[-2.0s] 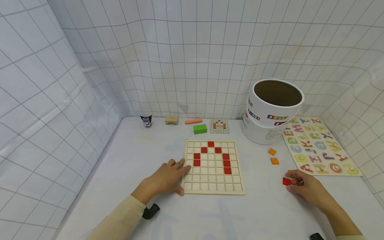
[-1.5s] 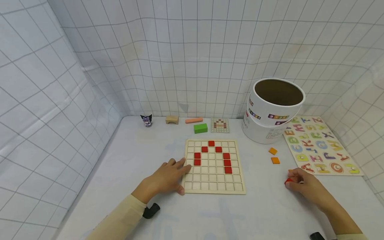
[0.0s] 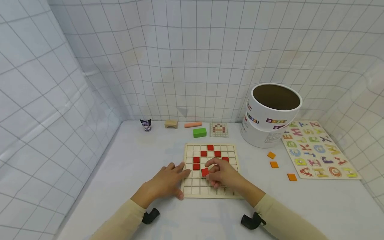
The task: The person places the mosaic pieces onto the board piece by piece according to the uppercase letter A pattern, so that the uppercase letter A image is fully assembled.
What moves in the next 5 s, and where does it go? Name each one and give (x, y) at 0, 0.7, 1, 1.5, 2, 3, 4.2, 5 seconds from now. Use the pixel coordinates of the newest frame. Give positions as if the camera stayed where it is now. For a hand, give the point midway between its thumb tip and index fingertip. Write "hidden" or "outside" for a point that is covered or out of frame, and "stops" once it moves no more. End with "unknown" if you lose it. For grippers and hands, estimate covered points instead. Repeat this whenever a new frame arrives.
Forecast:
red square mosaic tile: (205, 172) (195, 174) stops
orange square mosaic tile: (271, 155) (271, 155) (271, 155) (271, 155) (271, 155) (272, 154) (231, 159) (203, 166)
right hand: (200, 172) (192, 175) (192, 174) (201, 170) unknown

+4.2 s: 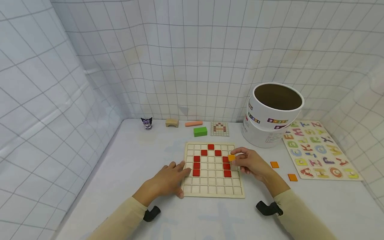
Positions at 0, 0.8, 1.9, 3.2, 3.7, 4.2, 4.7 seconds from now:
orange square mosaic tile: (232, 158) (203, 165) stops
orange square mosaic tile: (274, 165) (274, 165) (275, 164) (268, 158) (252, 156) (219, 163) (211, 166)
right hand: (225, 157) (198, 166) (266, 163) (259, 158) (245, 155) (213, 163) (205, 166)

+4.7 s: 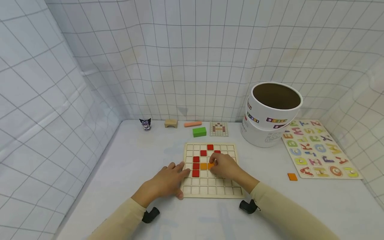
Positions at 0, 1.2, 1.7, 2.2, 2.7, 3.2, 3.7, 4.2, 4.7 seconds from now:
orange square mosaic tile: (292, 177) (293, 177) (290, 177) (288, 178) (289, 175) (285, 172) (270, 168) (227, 162) (218, 165)
right hand: (205, 167) (287, 179) (283, 177) (280, 178) (278, 175) (275, 170) (262, 167) (221, 163) (212, 166)

